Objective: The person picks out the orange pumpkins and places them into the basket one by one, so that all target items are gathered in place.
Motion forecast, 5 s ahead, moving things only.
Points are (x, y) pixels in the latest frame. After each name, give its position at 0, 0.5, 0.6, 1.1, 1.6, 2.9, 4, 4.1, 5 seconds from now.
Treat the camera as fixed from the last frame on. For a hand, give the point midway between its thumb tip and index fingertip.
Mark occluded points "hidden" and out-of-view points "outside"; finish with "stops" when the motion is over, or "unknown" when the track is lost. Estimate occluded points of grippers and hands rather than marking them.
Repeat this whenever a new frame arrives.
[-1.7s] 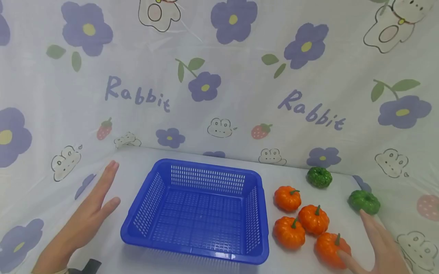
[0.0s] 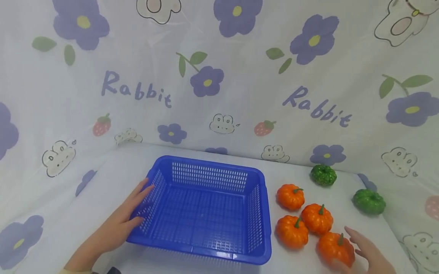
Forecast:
orange pumpkin: (336, 250) (336, 250) (335, 250) (341, 246) (340, 233) (329, 207) (307, 192) (305, 191) (280, 179)
right hand: (329, 235) (327, 238) (328, 238) (333, 236) (332, 221) (324, 199) (305, 185) (303, 185) (280, 175)

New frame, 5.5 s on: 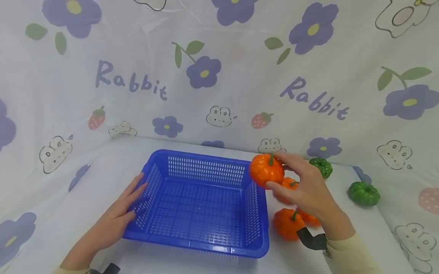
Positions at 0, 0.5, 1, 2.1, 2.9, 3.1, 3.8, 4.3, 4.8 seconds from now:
orange pumpkin: (266, 170) (257, 168) (246, 165) (223, 156) (203, 157) (200, 157) (185, 156) (177, 157) (174, 162)
right hand: (269, 166) (260, 163) (248, 161) (228, 152) (210, 153) (207, 152) (193, 153) (186, 155) (183, 158)

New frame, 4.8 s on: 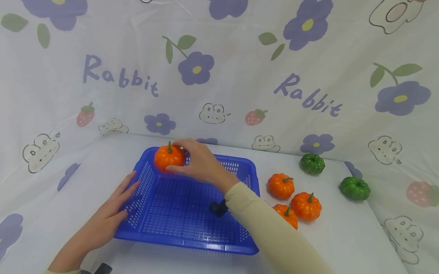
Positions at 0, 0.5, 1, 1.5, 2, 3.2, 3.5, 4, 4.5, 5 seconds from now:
orange pumpkin: (169, 159) (167, 166) (165, 174) (165, 176) (164, 179) stops
right hand: (178, 155) (176, 162) (173, 169) (173, 172) (173, 175) (178, 163) (186, 156) (200, 153) (213, 150) (231, 152)

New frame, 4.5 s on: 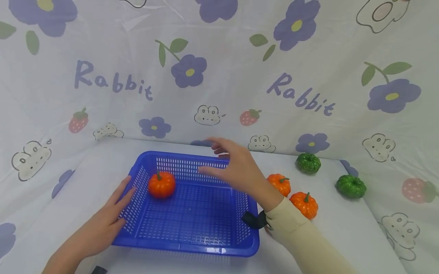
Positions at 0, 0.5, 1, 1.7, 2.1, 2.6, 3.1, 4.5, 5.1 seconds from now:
right hand: (208, 153) (225, 154) (240, 157) (257, 161) (265, 163) (276, 168) (289, 170) (304, 184) (303, 189)

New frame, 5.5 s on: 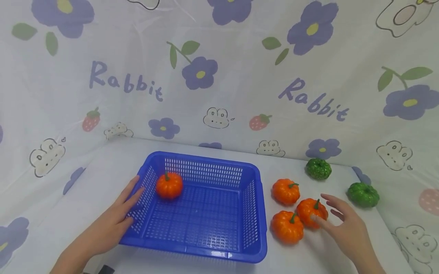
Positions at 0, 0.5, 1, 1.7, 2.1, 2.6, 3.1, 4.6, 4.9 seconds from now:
orange pumpkin: (311, 213) (311, 213) (311, 213) (311, 213) (311, 213) (313, 210) (314, 204) (309, 187) (304, 181)
right hand: (311, 198) (309, 202) (310, 201) (309, 203) (310, 204) (312, 202) (314, 197) (309, 180) (305, 176)

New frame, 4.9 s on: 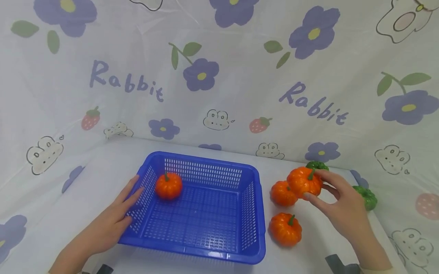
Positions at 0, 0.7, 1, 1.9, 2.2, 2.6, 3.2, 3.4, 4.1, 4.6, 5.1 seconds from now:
orange pumpkin: (305, 183) (288, 176) (281, 175) (262, 171) (256, 172) (249, 175) (237, 180) (234, 182) (230, 189) (229, 194) (229, 195)
right hand: (304, 178) (290, 172) (283, 171) (266, 167) (261, 168) (254, 170) (241, 174) (238, 176) (231, 183) (231, 188) (232, 185)

